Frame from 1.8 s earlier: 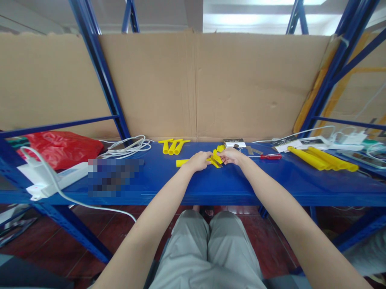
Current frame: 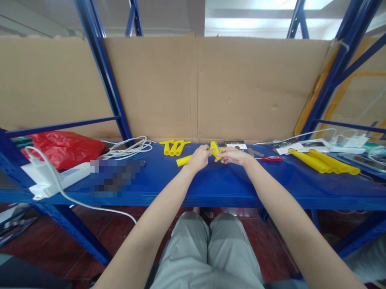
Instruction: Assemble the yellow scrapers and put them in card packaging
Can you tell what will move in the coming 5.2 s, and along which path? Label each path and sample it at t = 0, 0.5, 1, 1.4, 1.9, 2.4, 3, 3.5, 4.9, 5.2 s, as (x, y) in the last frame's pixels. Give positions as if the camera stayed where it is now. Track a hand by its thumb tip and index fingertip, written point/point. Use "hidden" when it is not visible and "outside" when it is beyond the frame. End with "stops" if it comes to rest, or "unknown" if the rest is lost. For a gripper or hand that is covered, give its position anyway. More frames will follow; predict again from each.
yellow plastic clamp plate: (215, 151) (215, 151) (214, 152) (215, 153) (216, 156) (216, 158) (217, 159) (217, 159) (219, 163) (220, 164)
left hand: (209, 153)/(215, 151) (209, 154)/(214, 152) (208, 156)/(215, 149) (208, 156)/(215, 150) (210, 159)/(216, 154) (211, 160)/(217, 156) (212, 161)/(217, 157) (212, 161)/(218, 157) (213, 163)/(220, 161) (214, 163)/(221, 161)
right hand: (212, 156)/(215, 157) (213, 158)/(216, 159) (211, 160)/(215, 161) (225, 154)/(224, 155) (245, 153)/(239, 151) (244, 153)/(239, 154) (240, 155)/(238, 155) (232, 153)/(232, 154) (219, 154)/(218, 157) (220, 154)/(220, 157)

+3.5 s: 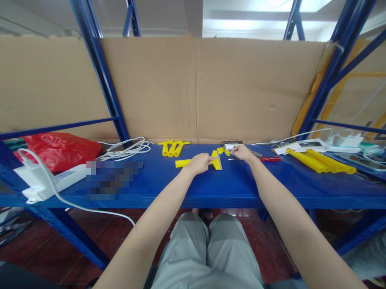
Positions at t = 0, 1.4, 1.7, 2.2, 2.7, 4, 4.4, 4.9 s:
yellow scraper handle with blade: (197, 162) (199, 162) (200, 162) (200, 162) (196, 159) (194, 160) (193, 160) (191, 157)
yellow plastic clamp plate: (216, 160) (218, 164) (219, 164) (220, 164) (214, 154) (213, 154) (212, 154) (208, 145)
left hand: (210, 162)/(216, 158) (212, 163)/(219, 161) (213, 164)/(220, 162) (213, 163)/(220, 162) (208, 157)/(214, 154) (205, 158)/(209, 149) (205, 156)/(210, 149) (201, 150)/(207, 140)
right hand: (230, 153)/(230, 155) (218, 154)/(217, 157) (219, 155)/(218, 158) (218, 155)/(217, 155) (217, 150)/(216, 148) (211, 157)/(213, 155) (211, 153)/(213, 154) (241, 153)/(238, 151)

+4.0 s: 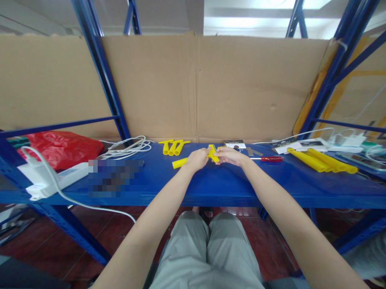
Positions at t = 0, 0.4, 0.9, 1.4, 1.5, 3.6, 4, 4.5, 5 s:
yellow scraper handle with blade: (195, 159) (193, 159) (192, 155) (187, 148) (188, 148) (197, 165) stops
yellow plastic clamp plate: (213, 153) (213, 153) (208, 143) (184, 128) (183, 129) hidden hidden hidden hidden
left hand: (205, 157)/(210, 148) (206, 155)/(210, 148) (202, 149)/(208, 139) (192, 129)/(189, 137) (192, 129)/(188, 136) (206, 150)/(205, 148) stops
right hand: (212, 156)/(214, 154) (211, 152)/(214, 153) (242, 152)/(238, 150) (245, 154)/(240, 151) (246, 153)/(241, 150) (238, 147)/(236, 146) stops

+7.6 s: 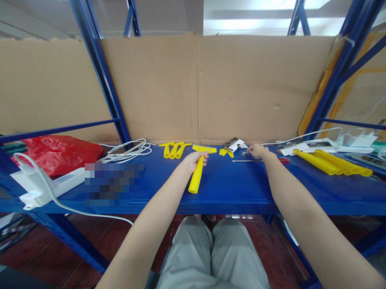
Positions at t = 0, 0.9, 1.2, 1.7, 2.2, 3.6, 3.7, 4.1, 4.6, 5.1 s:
small metal screw: hidden hidden hidden hidden (247, 150) (211, 153) stops
right hand: (247, 150)/(244, 151) (248, 152)/(246, 154) (248, 152)/(246, 154) (246, 152)/(246, 154) (248, 150)/(246, 149) (211, 154)/(210, 154) stops

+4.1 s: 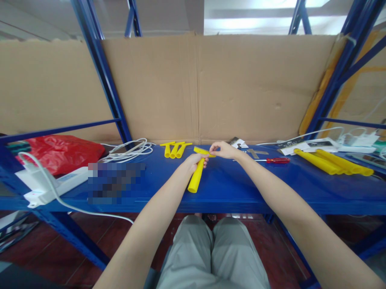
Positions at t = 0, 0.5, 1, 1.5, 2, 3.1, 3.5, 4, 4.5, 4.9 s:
red-handled screwdriver: (271, 161) (271, 161) (271, 161) (271, 161) (271, 161) (271, 161) (271, 161) (271, 161) (264, 157) (261, 156)
right hand: (211, 153)/(209, 154) (210, 152)/(209, 153) (209, 152)/(210, 154) (209, 153)/(209, 151) (208, 152)/(208, 151) (208, 151)/(208, 149) (207, 152)/(208, 150) (233, 135)/(234, 135) unknown

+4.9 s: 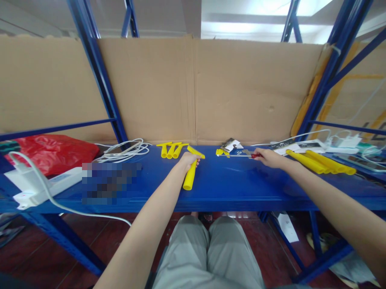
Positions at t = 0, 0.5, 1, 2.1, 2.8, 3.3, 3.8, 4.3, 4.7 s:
red-handled screwdriver: (255, 156) (242, 151) (241, 155) (240, 156) (238, 155) (235, 153) (234, 149) stops
right hand: (254, 157)/(253, 157) (240, 153)/(238, 152) (239, 157)/(238, 156) (239, 156)/(237, 155) (235, 155)/(234, 153) (232, 154)/(238, 152) (238, 139)/(243, 142) (240, 137)/(244, 140) (241, 136)/(244, 146)

